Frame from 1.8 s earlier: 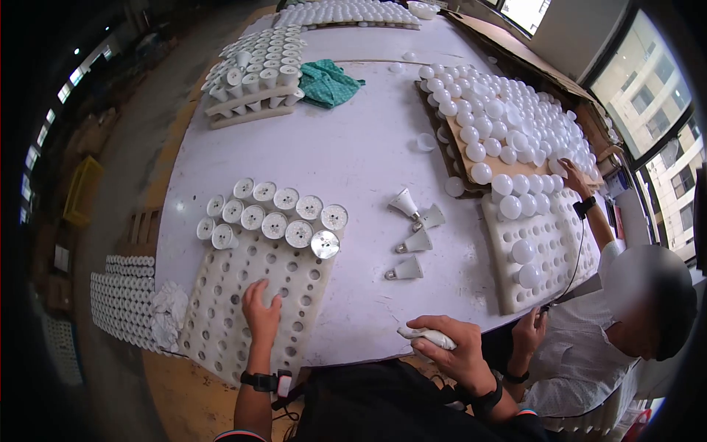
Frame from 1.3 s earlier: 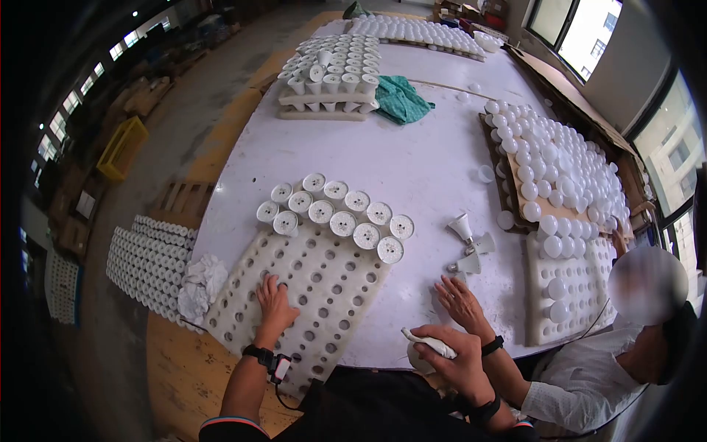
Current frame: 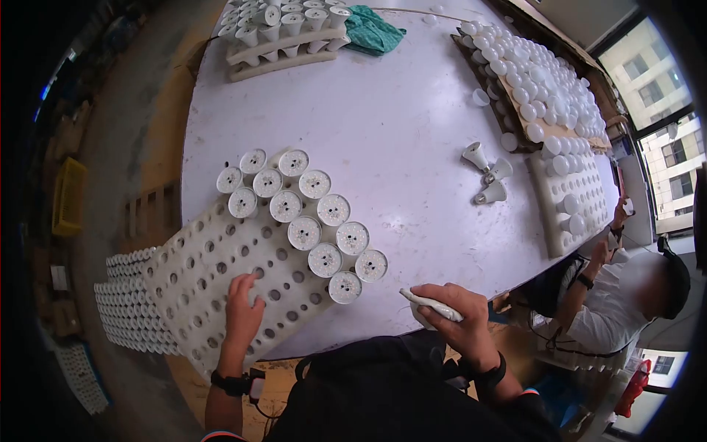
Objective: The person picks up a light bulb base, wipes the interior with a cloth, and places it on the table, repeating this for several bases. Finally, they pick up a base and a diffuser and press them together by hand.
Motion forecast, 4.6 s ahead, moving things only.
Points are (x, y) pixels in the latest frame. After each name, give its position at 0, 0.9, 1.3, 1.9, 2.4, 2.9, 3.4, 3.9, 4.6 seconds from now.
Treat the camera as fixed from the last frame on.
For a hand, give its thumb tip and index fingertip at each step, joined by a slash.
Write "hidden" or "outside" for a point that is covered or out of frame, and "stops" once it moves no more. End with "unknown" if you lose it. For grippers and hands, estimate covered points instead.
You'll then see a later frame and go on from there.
white cloth-like squeeze bag: (431, 309) (433, 311) (461, 320) (432, 337) (434, 334) (434, 332) (433, 332) (433, 340) (543, 319)
white perforated foam tray: (243, 276) (255, 290) stops
white LED bulb base: (345, 287) (368, 318) (442, 356) (420, 433) (441, 435) outside (494, 425) (478, 414) (490, 327)
left hand: (258, 302)/(258, 278) (311, 292)/(332, 290) (327, 324)/(361, 314) (324, 335)/(364, 352) (326, 335)/(364, 344) (341, 374)/(341, 332) (331, 382)/(339, 349) (335, 382)/(326, 382) (376, 294)/(385, 285)
right hand: (418, 309)/(416, 288) (426, 327)/(423, 302) (429, 342)/(439, 309) (418, 354)/(404, 333) (422, 353)/(405, 331) (420, 354)/(415, 337) (412, 361)/(417, 338) (410, 368)/(418, 348) (544, 310)/(539, 292)

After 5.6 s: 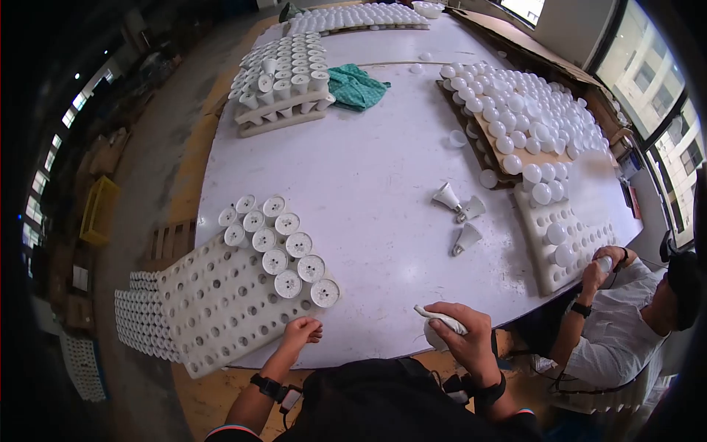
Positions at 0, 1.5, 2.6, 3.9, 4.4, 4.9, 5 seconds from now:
white cloth-like squeeze bag: (442, 326) (324, 347) (328, 347) (385, 350) (459, 334) (407, 331) (387, 335)
white LED bulb base: (325, 293) (271, 356) (245, 351) (315, 297) (447, 263) (418, 222) (418, 222)
left hand: (319, 323)/(323, 325) (270, 328)/(293, 357) (254, 344)/(285, 333) (306, 305)/(322, 294) (417, 278)/(415, 265) (286, 309)/(283, 303) (284, 302)/(274, 293)
right hand: (428, 322)/(431, 306) (317, 363)/(296, 338) (321, 361)/(308, 343) (366, 348)/(370, 335) (443, 337)/(449, 321) (393, 334)/(393, 317) (375, 336)/(373, 319)

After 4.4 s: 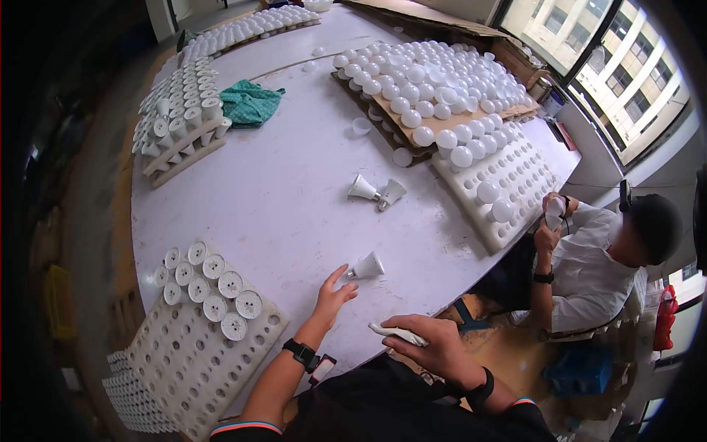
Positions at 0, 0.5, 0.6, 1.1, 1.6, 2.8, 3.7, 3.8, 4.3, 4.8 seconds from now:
white cloth-like squeeze bag: (402, 337) (345, 351) (326, 360) (292, 380) (272, 382) (276, 376) (291, 400) (291, 404) (357, 355) (447, 290)
white LED bulb base: (368, 266) (563, 227) stops
white LED bulb base: (233, 326) (233, 326) (233, 328) (221, 346) (239, 393) (241, 401) (237, 405) (238, 406) (321, 323) (382, 252)
left hand: (352, 283)/(348, 268) (243, 350)/(238, 345) (238, 344)/(227, 338) (227, 347)/(225, 336) (217, 373)/(253, 383) (223, 381)/(260, 389) (256, 411)/(205, 376) (260, 411)/(207, 379) (313, 334)/(312, 321) (374, 265)/(363, 250)
right hand: (386, 345)/(386, 328) (333, 357)/(326, 341) (316, 364)/(307, 349) (286, 383)/(273, 366) (279, 392)/(245, 379) (280, 394)/(251, 379) (280, 406)/(275, 396) (279, 409)/(279, 398) (347, 369)/(340, 348) (440, 301)/(433, 278)

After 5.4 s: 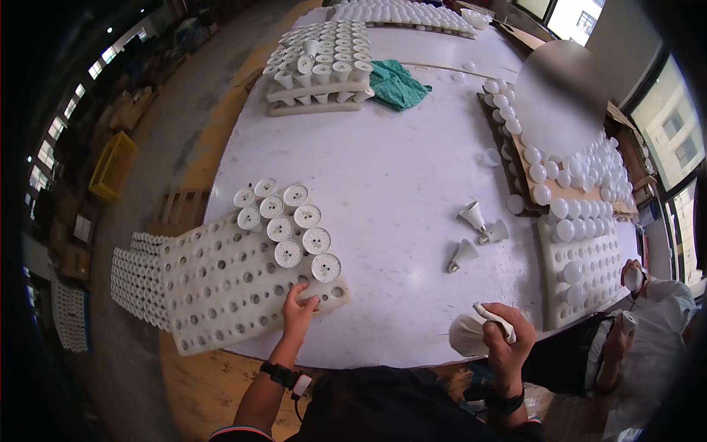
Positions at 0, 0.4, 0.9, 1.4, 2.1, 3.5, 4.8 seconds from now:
white cloth-like squeeze bag: (477, 330) (413, 347) (406, 356) (413, 353) (417, 353) (430, 358) (545, 353)
white LED bulb base: (326, 267) (327, 268) (346, 338) (360, 363) (359, 365) (387, 311) (466, 287)
left hand: (316, 297)/(310, 287) (340, 281)/(327, 261) (314, 315)/(349, 332) (328, 328)/(355, 361) (326, 333)/(356, 356) (355, 317)/(360, 294) (305, 298)/(303, 294)
right hand: (485, 323)/(488, 307) (408, 345)/(409, 325) (394, 365)/(393, 340) (399, 367)/(389, 343) (402, 368)/(393, 343) (415, 359)/(421, 348) (568, 337)/(568, 332)

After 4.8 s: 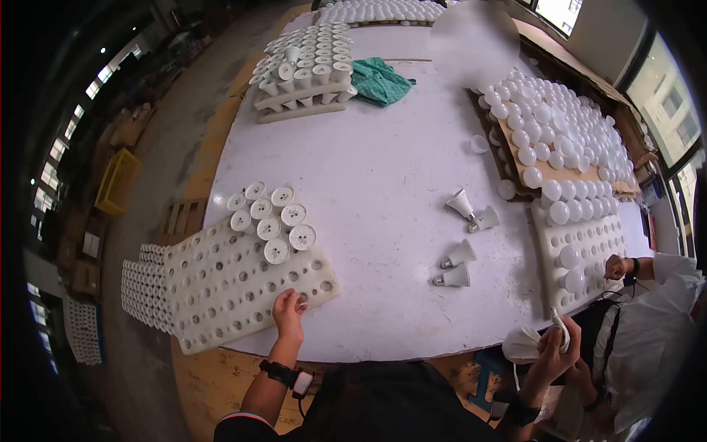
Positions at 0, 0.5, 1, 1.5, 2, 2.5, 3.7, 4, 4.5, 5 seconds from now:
white cloth-like squeeze bag: (532, 343) (388, 334) (351, 317) (356, 314) (360, 315) (367, 319) (391, 341) (461, 339) (493, 327) (421, 329)
white LED bulb base: (276, 251) (274, 250) (290, 302) (308, 326) (309, 330) (309, 325) (322, 302) (410, 313) (400, 250) (400, 250)
left hand: (293, 293)/(292, 289) (292, 260)/(282, 250) (269, 290)/(306, 305) (293, 304)/(321, 332) (296, 307)/(322, 334) (282, 320)/(312, 307) (299, 311)/(301, 289) (395, 305)/(400, 303) (419, 290)/(420, 278) (312, 252)/(301, 239)
right hand: (557, 325)/(557, 320) (387, 331)/(385, 313) (348, 328)/(338, 299) (346, 334)/(326, 302) (345, 335)/(329, 307) (358, 336)/(346, 313) (369, 339)/(377, 330) (443, 341)/(453, 324) (483, 324)/(492, 306) (418, 326)/(420, 308)

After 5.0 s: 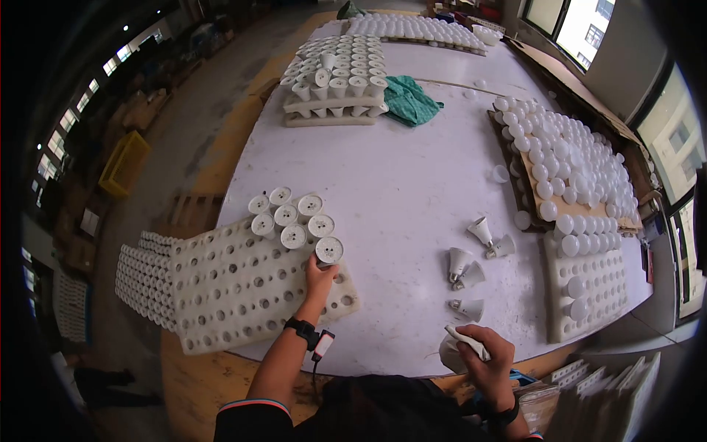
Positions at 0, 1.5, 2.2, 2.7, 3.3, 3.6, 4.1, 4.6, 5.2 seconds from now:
white cloth-like squeeze bag: (461, 348) (441, 344) (441, 346) (435, 351) (433, 363) (472, 349) (507, 344) (480, 342) (422, 346)
white LED bulb base: (328, 251) (387, 362) (392, 356) (399, 349) (394, 350) (394, 296) (420, 280) (430, 281) (430, 281)
left hand: (336, 266)/(326, 251) (362, 332)/(383, 358) (350, 336)/(379, 337) (353, 363)/(366, 340) (360, 364)/(352, 364) (363, 299)/(376, 295) (416, 289)/(406, 282) (347, 269)/(345, 263) (304, 243)/(291, 238)
right hand: (457, 345)/(462, 329) (416, 363)/(413, 340) (426, 362)/(423, 340) (418, 365)/(425, 346) (415, 366)/(424, 354) (456, 350)/(461, 340) (497, 343)/(501, 327) (478, 337)/(481, 321) (432, 335)/(432, 320)

